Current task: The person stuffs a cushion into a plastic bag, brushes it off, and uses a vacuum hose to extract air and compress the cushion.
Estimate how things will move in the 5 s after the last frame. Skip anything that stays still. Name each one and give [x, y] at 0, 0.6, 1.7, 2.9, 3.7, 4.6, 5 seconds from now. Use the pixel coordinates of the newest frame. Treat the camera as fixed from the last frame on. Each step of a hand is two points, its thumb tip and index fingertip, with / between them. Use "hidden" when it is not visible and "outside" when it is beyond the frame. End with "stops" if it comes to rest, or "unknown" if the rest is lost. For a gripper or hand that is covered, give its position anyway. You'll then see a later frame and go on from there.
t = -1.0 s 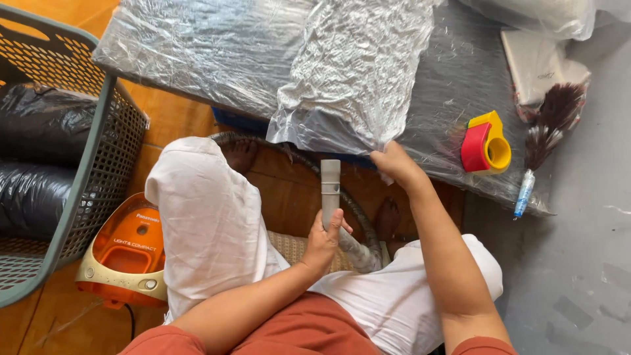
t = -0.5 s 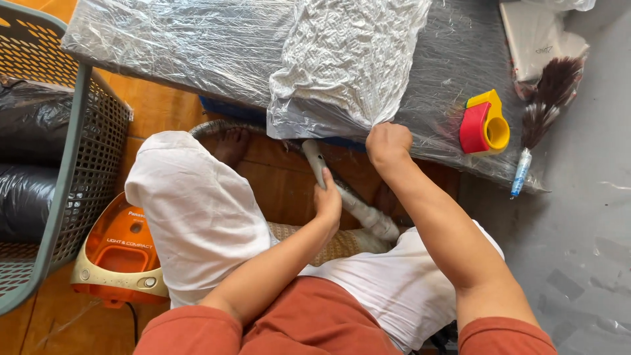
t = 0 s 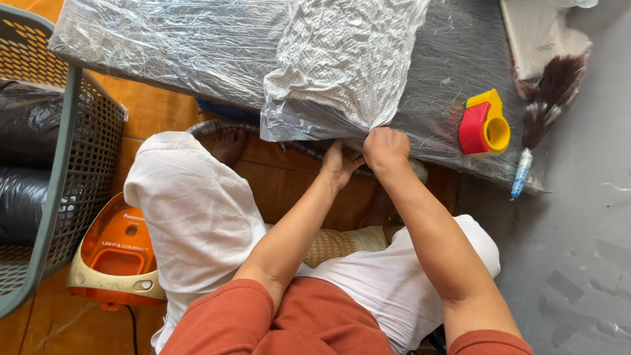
white cushion in clear plastic bag: [345, 57] [349, 62] [339, 69] [331, 61] [339, 39] [404, 66] [409, 73]
grey vacuum hose with nozzle: [363, 170] [321, 156] [326, 168] stops
left hand: [345, 135]/[352, 137] [354, 141]/[363, 140] [139, 288]/[108, 299] [186, 109]/[173, 112] [283, 43]/[263, 54] [421, 192]/[433, 157] [360, 61]/[325, 79]
right hand: [378, 137]/[379, 149] [380, 137]/[385, 151] [380, 133]/[390, 133] [363, 147]/[362, 158] [363, 148]/[357, 158] [318, 136]/[324, 148] [323, 152]/[323, 166]

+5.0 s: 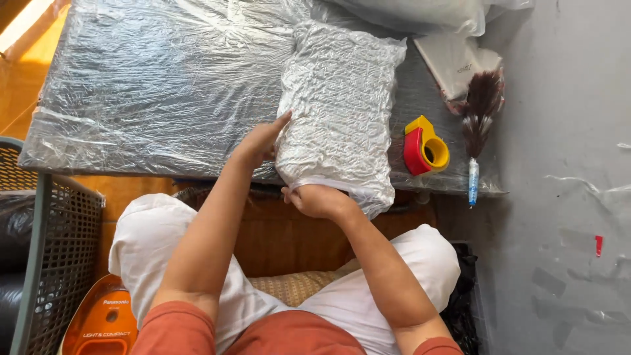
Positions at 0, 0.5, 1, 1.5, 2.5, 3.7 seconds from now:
white cushion in clear plastic bag: [340, 110] [314, 105] [284, 105] [284, 108] [282, 115] [282, 136]
left hand: [297, 111]/[277, 130] [337, 75]/[308, 30] [327, 158]/[322, 127] [227, 174]/[240, 190] [299, 198]/[300, 195] [294, 190]/[299, 190]
right hand: [285, 191]/[290, 204] [285, 182]/[281, 208] [309, 185]/[312, 193] [321, 181]/[310, 188] [311, 194]/[321, 193] [463, 273]/[460, 267]

